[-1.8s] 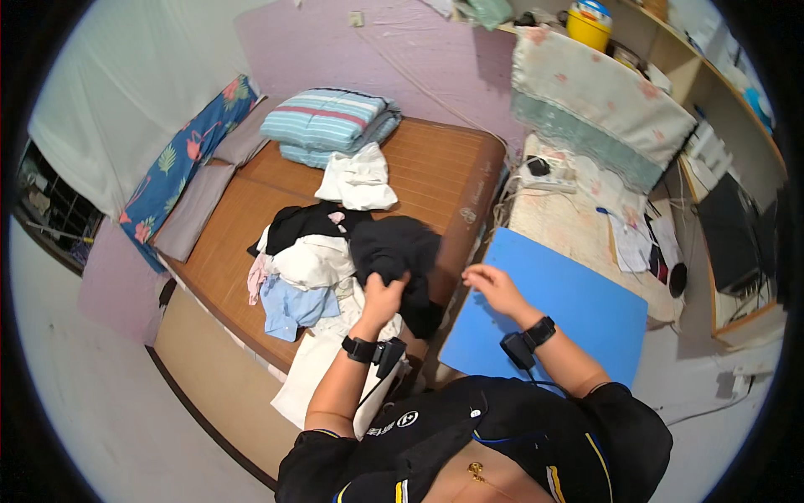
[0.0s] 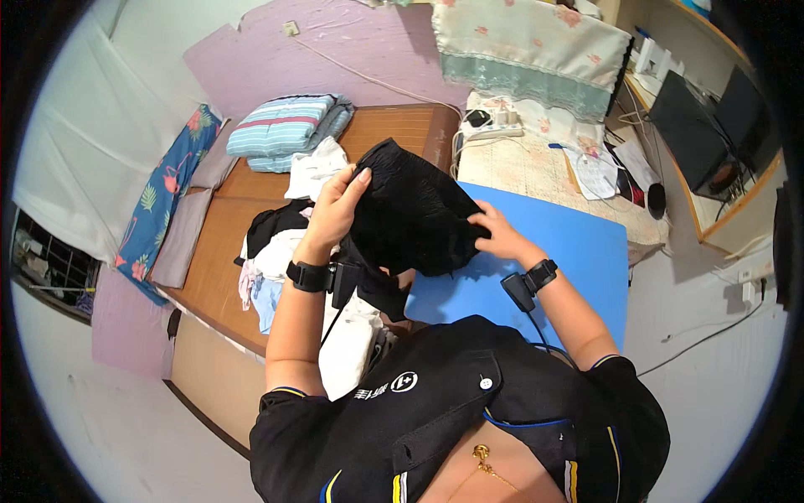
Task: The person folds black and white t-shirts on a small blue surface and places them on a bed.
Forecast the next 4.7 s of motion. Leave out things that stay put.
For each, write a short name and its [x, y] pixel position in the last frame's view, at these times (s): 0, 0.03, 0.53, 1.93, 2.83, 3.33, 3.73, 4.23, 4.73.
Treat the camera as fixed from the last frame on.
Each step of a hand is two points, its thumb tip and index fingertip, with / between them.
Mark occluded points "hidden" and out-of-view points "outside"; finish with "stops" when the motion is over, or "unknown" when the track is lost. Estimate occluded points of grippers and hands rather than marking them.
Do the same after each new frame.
black trousers: [408, 220] [406, 219] [384, 241] [402, 234] [413, 224] [400, 238] [397, 249] [365, 227] [371, 223]
left hand: [366, 172]/[378, 174] [362, 169]/[374, 171] [322, 211]/[318, 196] [367, 229]/[364, 233] [415, 249]/[398, 217] [398, 229]/[384, 214] [387, 225]/[381, 210] [335, 182]/[337, 170] [339, 206]/[339, 189]
right hand: [476, 239]/[472, 218] [474, 242]/[469, 222] [433, 191]/[434, 208] [409, 198]/[432, 207] [411, 216]/[421, 226] [407, 208]/[405, 205] [439, 204]/[438, 188] [401, 203]/[396, 177] [404, 166]/[390, 156]

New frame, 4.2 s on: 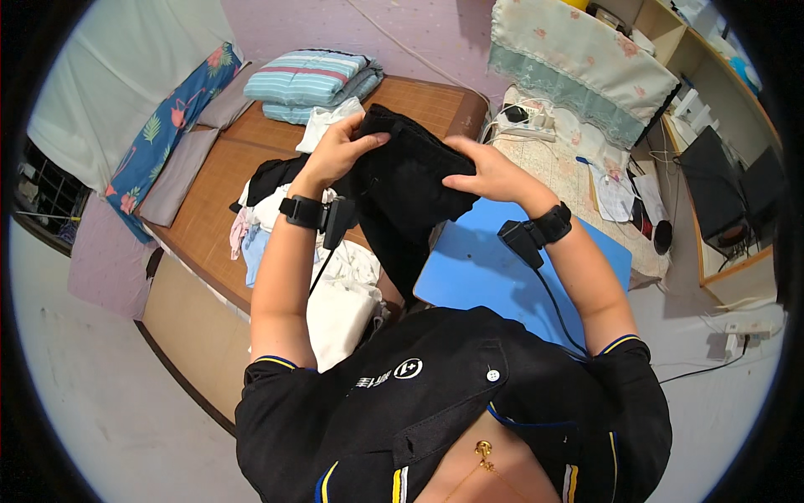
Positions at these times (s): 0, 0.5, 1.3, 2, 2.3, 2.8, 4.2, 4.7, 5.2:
black trousers: [404, 195] [415, 191] [466, 185] [533, 231] [529, 257] [529, 261] [550, 264] [532, 264] [517, 251]
left hand: [384, 139]/[387, 128] [382, 167]/[383, 149] [467, 198]/[457, 183] [442, 261]/[438, 250] [448, 261]/[454, 247] [451, 267]/[457, 258] [566, 320]/[588, 278] [533, 261]/[542, 242] [541, 299]/[557, 274]
right hand: [449, 177]/[447, 150] [466, 141]/[453, 127] [473, 157]/[476, 164] [628, 262]/[625, 259] [606, 319]/[607, 316] [600, 319]/[602, 324] [638, 305]/[642, 304] [547, 292]/[553, 277] [575, 301]/[589, 289]

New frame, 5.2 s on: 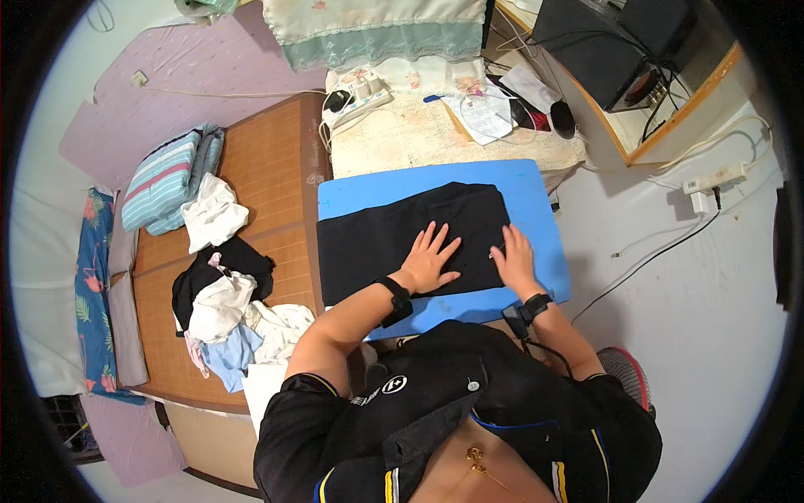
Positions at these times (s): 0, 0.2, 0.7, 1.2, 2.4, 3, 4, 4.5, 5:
black trousers: [404, 241] [405, 240] [413, 247] [427, 250] [410, 251] [418, 253] [467, 245] stops
left hand: [455, 273]/[458, 239] [451, 276]/[455, 242] [423, 275]/[415, 239] [327, 272]/[305, 265] [307, 283]/[314, 284] [287, 253]/[276, 249] [381, 247]/[375, 224] [389, 233]/[382, 217] [378, 231]/[366, 231]
right hand: [494, 251]/[503, 230] [488, 259]/[498, 236] [506, 237]/[514, 243] [550, 228]/[559, 219] [436, 293]/[436, 288] [435, 265]/[432, 261] [475, 258]/[482, 241] [467, 257]/[473, 260] [464, 258]/[470, 256]

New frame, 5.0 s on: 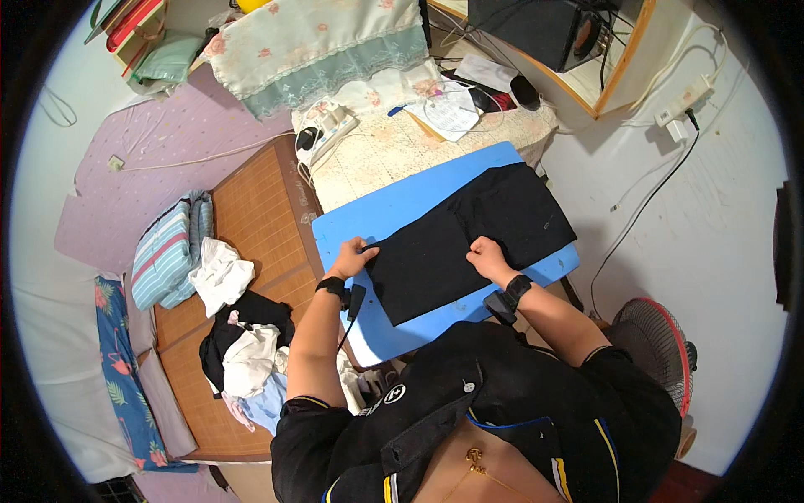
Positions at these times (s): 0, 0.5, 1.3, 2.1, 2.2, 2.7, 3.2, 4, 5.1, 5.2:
black trousers: [467, 239] [465, 238] [465, 241] [407, 264] [397, 272] [397, 283] [398, 287] [396, 286] [329, 378] [327, 389]
left hand: [378, 251]/[367, 254] [419, 254]/[412, 228] [467, 276]/[451, 236] [374, 266]/[388, 267] [346, 281]/[375, 282] [361, 314]/[382, 321] [375, 316]/[383, 314] [350, 298]/[355, 298] [329, 407]/[326, 403] [330, 416]/[328, 412]
right hand: [467, 254]/[472, 251] [475, 259]/[476, 259] [548, 212]/[544, 211] [408, 273]/[400, 247] [392, 305]/[378, 286] [416, 313]/[396, 296] [414, 335]/[404, 328] [429, 254]/[445, 255] [328, 350]/[323, 344] [325, 361]/[320, 355]

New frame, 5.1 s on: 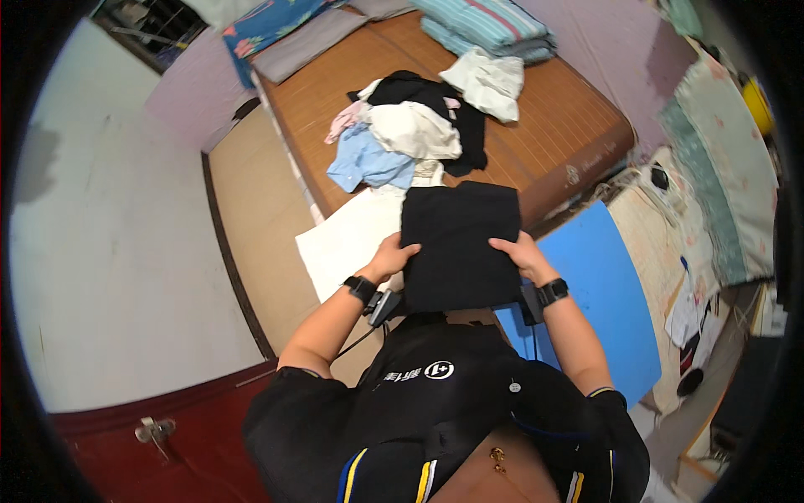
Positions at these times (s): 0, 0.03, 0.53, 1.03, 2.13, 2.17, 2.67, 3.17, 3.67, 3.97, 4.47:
black trousers: [461, 246] [447, 244] [354, 256] [357, 255] [382, 244] stops
white t-shirt with "safety" print: [413, 130] [413, 130] [413, 130] [413, 130] [413, 130] [413, 130] [415, 134] [405, 105] [503, 162] [629, 232] [587, 339]
left hand: [419, 246]/[419, 239] [407, 248]/[407, 241] [325, 276]/[317, 277] [370, 277]/[344, 245] [361, 202]/[350, 195] [369, 189]/[359, 184] [402, 141]/[404, 150] [431, 122]/[426, 130] [486, 164]/[479, 123] [539, 204]/[531, 154] [570, 272]/[581, 251]
right hand: [492, 241]/[492, 231] [479, 239]/[479, 229] [391, 246]/[393, 224] [402, 266]/[400, 233] [410, 214]/[412, 213] [414, 211]/[416, 211] [481, 224]/[478, 227] [451, 170]/[466, 150] [531, 145]/[536, 126] [699, 274]/[694, 239] [600, 399]/[607, 404]

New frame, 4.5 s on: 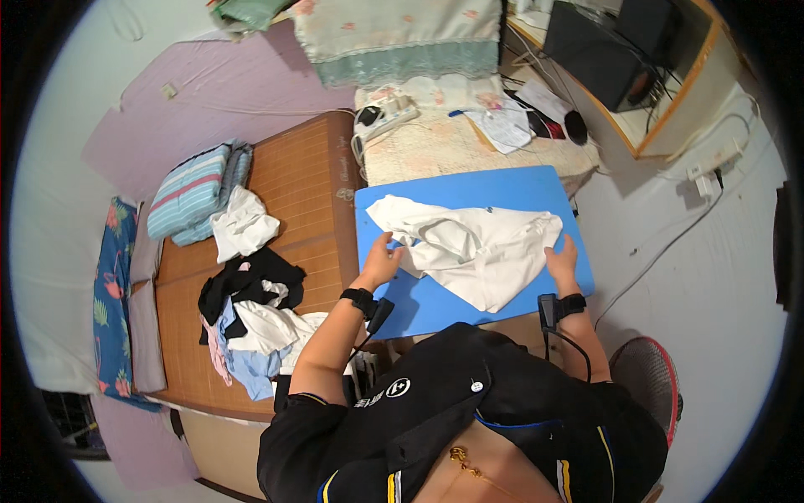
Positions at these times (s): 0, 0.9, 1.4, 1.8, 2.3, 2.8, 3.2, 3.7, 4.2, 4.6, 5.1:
white t-shirt with "safety" print: [471, 249] [461, 252] [448, 255] [440, 251] [435, 247] [424, 196] [453, 79] [454, 201] [459, 216] stops
left hand: [398, 251]/[385, 233] [397, 208]/[395, 219] [401, 201]/[398, 215] [375, 188]/[368, 199] [325, 204]/[314, 207] [325, 120]/[320, 121] [308, 99]/[308, 84] [384, 284]/[384, 278] [386, 292]/[381, 288] [400, 274]/[399, 261] [393, 274]/[395, 264]
right hand: [543, 242]/[553, 234] [485, 260]/[499, 256] [471, 228]/[479, 223] [514, 185]/[511, 192] [539, 224]/[547, 215] [540, 99]/[544, 102] [632, 86]/[626, 74] [544, 262]/[541, 259] [553, 260]/[559, 263] [567, 239]/[566, 245] [563, 225]/[562, 224]

